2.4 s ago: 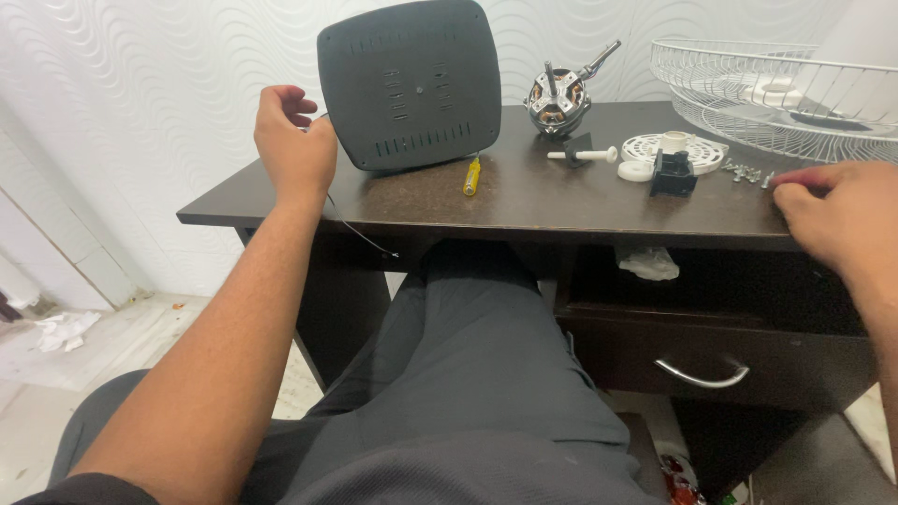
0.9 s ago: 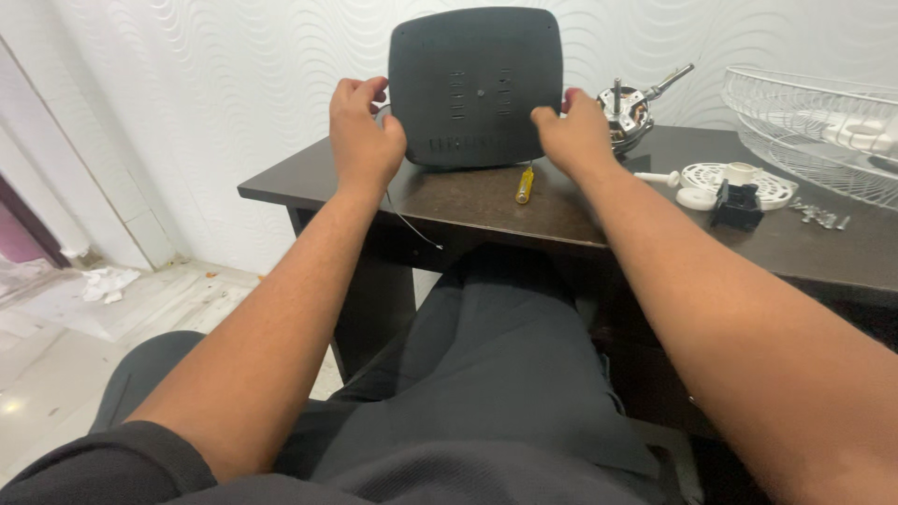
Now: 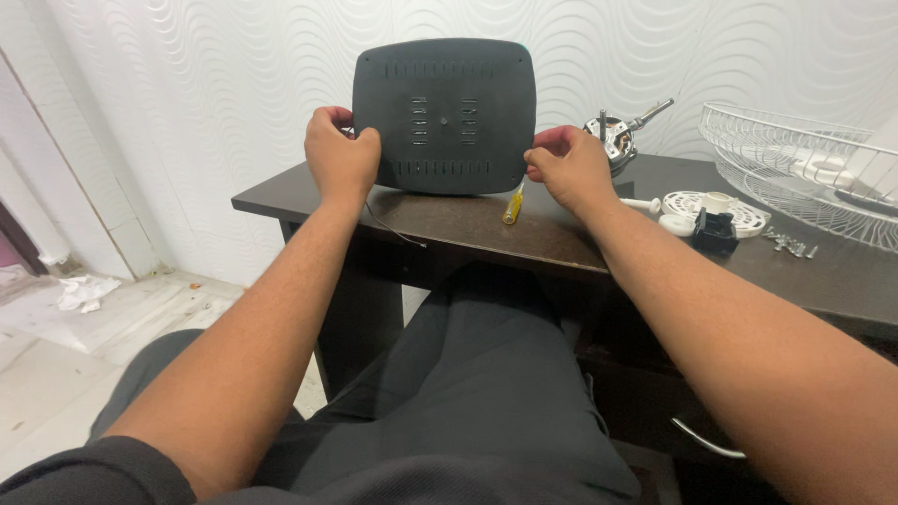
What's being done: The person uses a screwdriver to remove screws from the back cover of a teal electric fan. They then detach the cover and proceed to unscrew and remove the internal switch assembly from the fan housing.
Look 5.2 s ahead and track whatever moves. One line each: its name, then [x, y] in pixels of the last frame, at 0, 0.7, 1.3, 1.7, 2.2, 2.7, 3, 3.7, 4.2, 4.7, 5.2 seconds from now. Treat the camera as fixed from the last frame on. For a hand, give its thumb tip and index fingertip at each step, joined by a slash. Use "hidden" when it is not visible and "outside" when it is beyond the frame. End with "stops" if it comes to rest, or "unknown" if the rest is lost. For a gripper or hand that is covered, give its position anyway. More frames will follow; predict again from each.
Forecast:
dark grey vented cover: [445, 118] [440, 126] [438, 126] [578, 44] [724, 59] [750, 74] [745, 89] [767, 118] stops
yellow screwdriver: [515, 203] [515, 203] [515, 203] [515, 203] [515, 203] [515, 203] [515, 203] [515, 203] [541, 211] [560, 132] [537, 128]
left hand: [365, 132]/[348, 120] [366, 135]/[340, 123] [362, 142]/[341, 114] [360, 142]/[340, 117] [362, 142]/[343, 119] [363, 139]/[344, 117] [363, 139]/[344, 117] [363, 140]/[347, 118] [362, 141]/[345, 120] [421, 159]/[425, 152] [433, 179]/[434, 176]
right hand: [532, 153]/[536, 145] [522, 158]/[534, 152] [508, 140]/[500, 145] [627, 80]/[616, 83] [646, 79]/[632, 84] [670, 74]/[644, 83] [678, 76]/[645, 89] [638, 89]/[636, 101] [524, 197]/[554, 196] [548, 138]/[567, 131] [519, 138]/[542, 138]

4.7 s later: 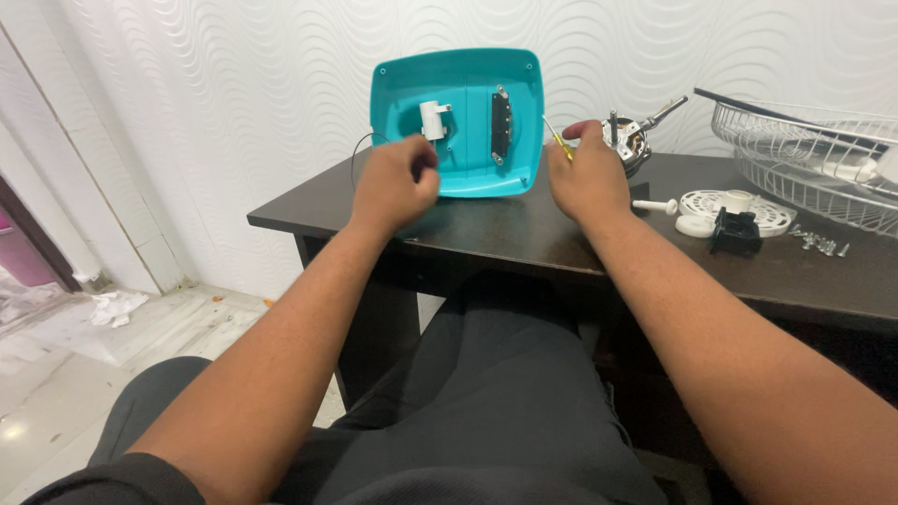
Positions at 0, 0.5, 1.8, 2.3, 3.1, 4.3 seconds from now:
teal fan base housing: [457, 122] [457, 123] [443, 110] [439, 115] [430, 115] [429, 112]
yellow screwdriver: [563, 144] [539, 143] [530, 140] [508, 157] [504, 158] [526, 158]
left hand: [426, 171]/[431, 164] [439, 191]/[440, 188] [416, 160]/[406, 157] [427, 177]/[419, 160] stops
right hand: [554, 147]/[572, 138] [524, 148]/[547, 147] [512, 151]/[510, 146] [488, 160]/[503, 164] [509, 152]/[507, 149] [504, 151]/[512, 152]

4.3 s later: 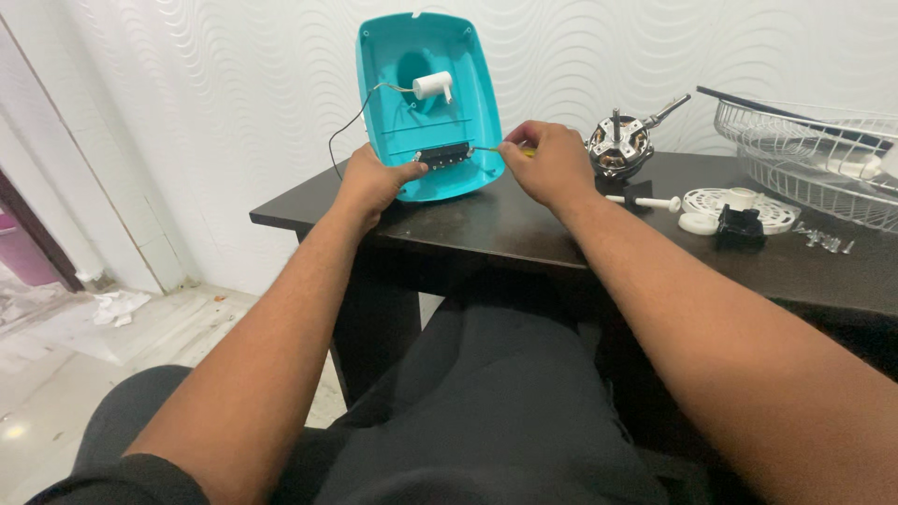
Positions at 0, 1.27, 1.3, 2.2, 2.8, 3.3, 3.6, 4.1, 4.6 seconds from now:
left hand: [423, 170]/[411, 154] [414, 183]/[407, 145] [414, 183]/[407, 145] [410, 183]/[404, 135] [406, 186]/[405, 149] stops

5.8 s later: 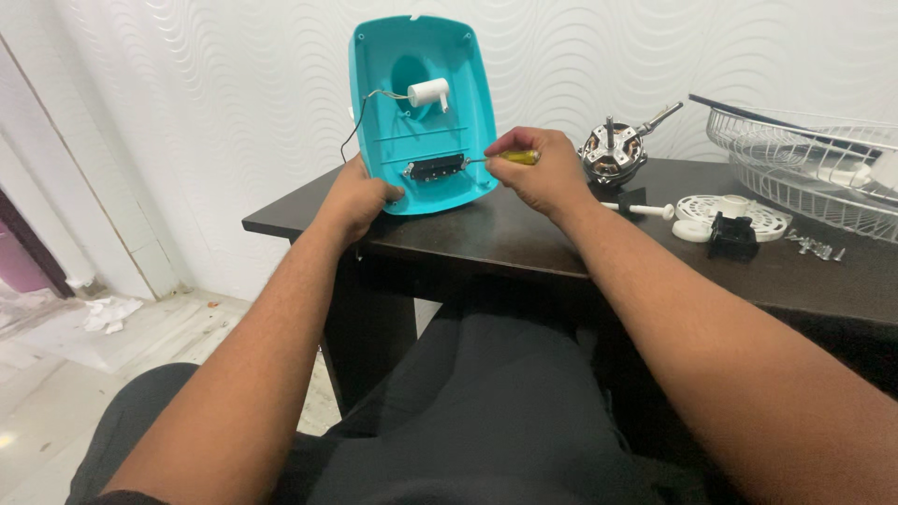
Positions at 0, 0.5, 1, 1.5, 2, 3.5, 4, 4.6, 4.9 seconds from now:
teal fan base housing: [424, 116] [427, 115] [427, 115] [425, 113] [426, 116] [433, 119] [433, 118] [434, 122] [443, 121]
yellow screwdriver: [511, 157] [519, 154] [521, 156] [513, 156] [519, 161] [488, 205] [488, 205] hidden hidden
white oscillation knob shaft: [637, 209] [637, 209] [637, 209] [637, 209] [637, 209] [637, 209] [609, 200] stops
right hand: [490, 164]/[491, 159] [495, 151]/[505, 156] [491, 146]/[489, 160] [482, 165]/[485, 156] [490, 159]/[499, 161] [647, 225]/[692, 188] [617, 211]/[618, 192] [479, 163]/[497, 168] [480, 170]/[494, 174]

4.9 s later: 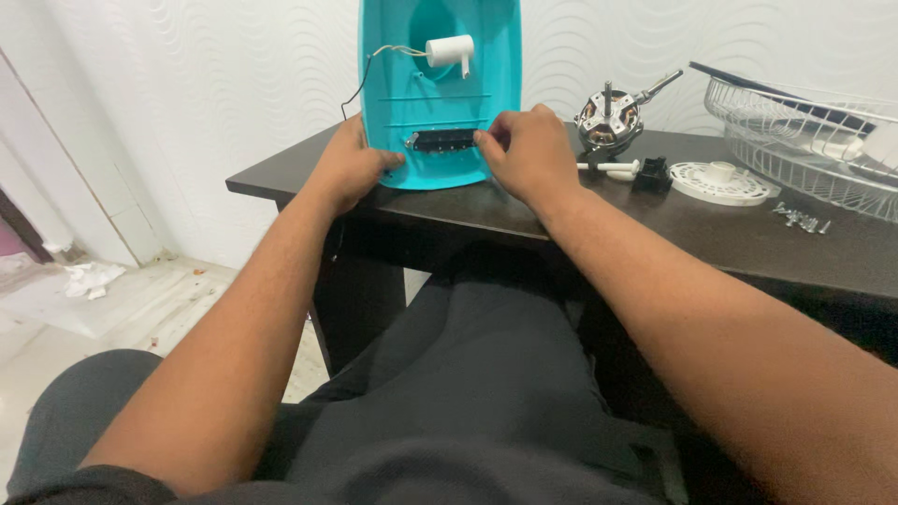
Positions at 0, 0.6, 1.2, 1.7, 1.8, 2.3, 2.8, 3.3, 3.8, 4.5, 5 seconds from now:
small switch screw: [477, 137] [475, 136] [476, 137] [478, 138] [476, 139] [476, 140] hidden hidden hidden [852, 240] hidden
right hand: [478, 137]/[493, 142] [478, 141]/[493, 144] [479, 144]/[490, 146] [482, 142]/[493, 150] [482, 145]/[491, 148] [480, 147]/[490, 144] [521, 122]/[530, 124] [736, 188]/[746, 185] [846, 242]/[860, 235] [851, 263]/[871, 255] [819, 257]/[849, 240]

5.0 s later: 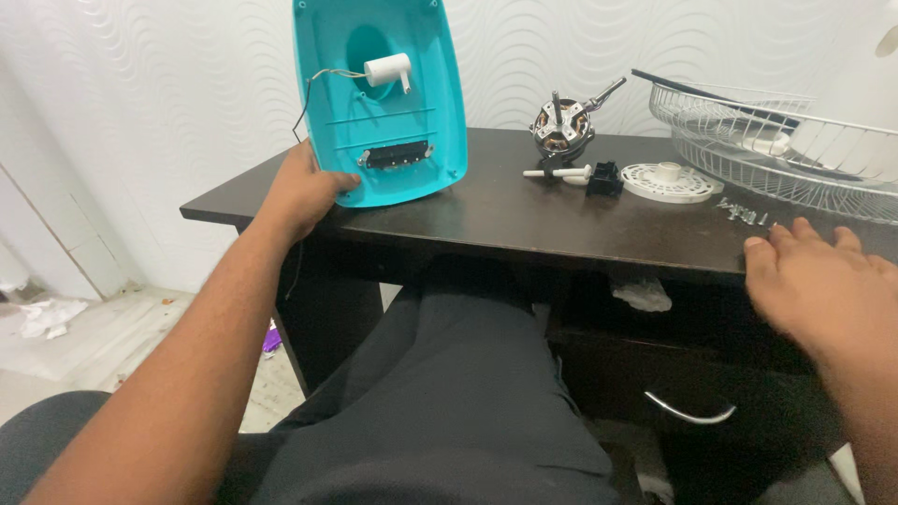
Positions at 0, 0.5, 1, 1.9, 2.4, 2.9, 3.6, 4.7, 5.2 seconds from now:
teal fan base housing: [380, 98] [383, 97] [377, 97] [376, 99] [344, 82] [362, 98] stops
yellow screwdriver: hidden hidden hidden [439, 168] [439, 168] [440, 172] [450, 172] [484, 109] [447, 132]
left hand: [356, 182]/[350, 146] [357, 181]/[350, 147] [354, 179]/[348, 141] [354, 180]/[348, 148] [341, 169]/[333, 133] [341, 178]/[339, 147] [341, 178]/[336, 148] [343, 178]/[336, 148] [344, 180]/[334, 141]
right hand: [762, 245]/[789, 228] [738, 235]/[773, 233] [542, 147]/[536, 137] [505, 184]/[505, 173] [459, 206]/[448, 178] [458, 195]/[447, 186] [482, 177]/[486, 175] [489, 139]/[507, 135] [435, 133]/[440, 132]

